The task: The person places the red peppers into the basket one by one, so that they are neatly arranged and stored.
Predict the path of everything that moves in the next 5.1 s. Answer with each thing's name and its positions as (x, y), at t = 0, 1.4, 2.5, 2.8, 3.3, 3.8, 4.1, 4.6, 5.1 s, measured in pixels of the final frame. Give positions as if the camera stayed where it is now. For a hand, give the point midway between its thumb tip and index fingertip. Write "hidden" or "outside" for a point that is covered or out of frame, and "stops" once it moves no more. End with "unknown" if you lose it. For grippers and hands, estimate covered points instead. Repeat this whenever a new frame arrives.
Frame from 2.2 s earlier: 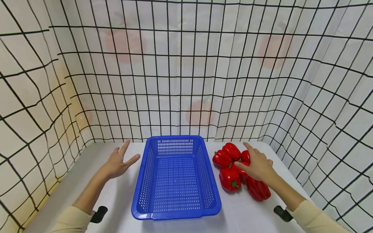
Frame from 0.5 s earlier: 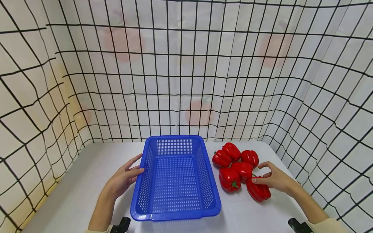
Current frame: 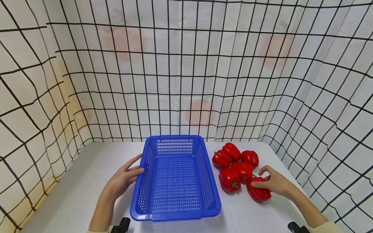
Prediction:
red bell pepper: (258, 190) (262, 187) (246, 161) (234, 154) (214, 146) (197, 138) (186, 136) (172, 141) (164, 145)
right hand: (258, 179) (259, 178) (244, 157) (234, 152) (215, 142) (198, 134) (187, 132) (173, 136) (166, 141)

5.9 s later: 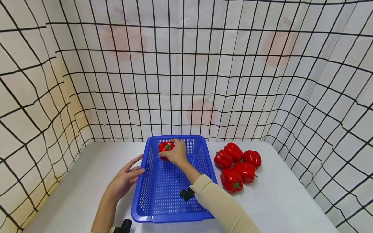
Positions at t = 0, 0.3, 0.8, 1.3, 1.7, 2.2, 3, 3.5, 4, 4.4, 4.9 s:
right hand: (168, 146) (168, 149) (167, 153) (167, 155) (169, 155) (169, 154) (188, 144) (210, 146) (231, 150) (247, 155) (252, 164)

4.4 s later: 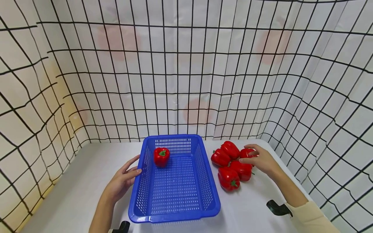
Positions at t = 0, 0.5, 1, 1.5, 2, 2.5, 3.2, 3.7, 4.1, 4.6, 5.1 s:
red bell pepper: (241, 170) (241, 170) (241, 170) (241, 169) (242, 164) (242, 155) (228, 145) (216, 141) (207, 141) (195, 140) (185, 144)
right hand: (244, 153) (248, 162) (248, 168) (248, 169) (249, 163) (248, 153) (232, 141) (220, 136) (211, 136) (197, 135) (186, 139)

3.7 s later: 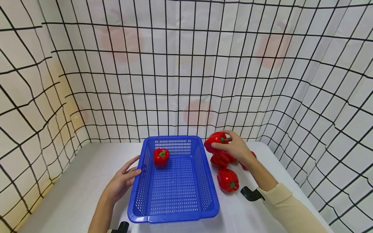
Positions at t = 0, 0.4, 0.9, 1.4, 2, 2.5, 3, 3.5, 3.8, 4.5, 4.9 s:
red bell pepper: (216, 142) (207, 143) (195, 141) (185, 145) (181, 152) (182, 154) stops
right hand: (220, 138) (211, 137) (197, 136) (187, 140) (181, 148) (182, 150) (183, 151) (183, 152) (183, 152) (184, 151) (185, 149)

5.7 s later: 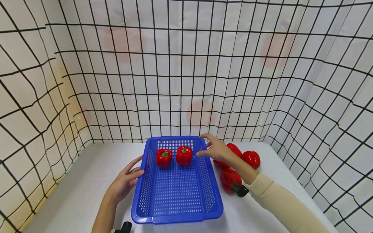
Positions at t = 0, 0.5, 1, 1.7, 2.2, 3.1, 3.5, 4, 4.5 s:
right hand: (201, 145) (215, 150) (228, 163) (232, 174) (232, 179) (233, 180) (233, 177) (233, 176) (230, 172)

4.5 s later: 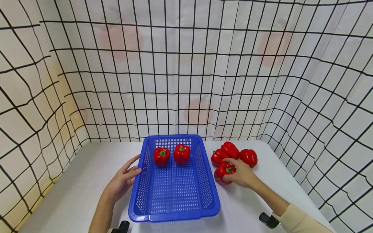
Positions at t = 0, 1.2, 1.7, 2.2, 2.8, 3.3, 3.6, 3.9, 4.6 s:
red bell pepper: (224, 173) (221, 171) (221, 171) (224, 159) (218, 148) (207, 145) (197, 144) (188, 144) (169, 152)
right hand: (227, 170) (222, 170) (223, 169) (226, 158) (219, 145) (209, 142) (200, 140) (190, 140) (172, 149)

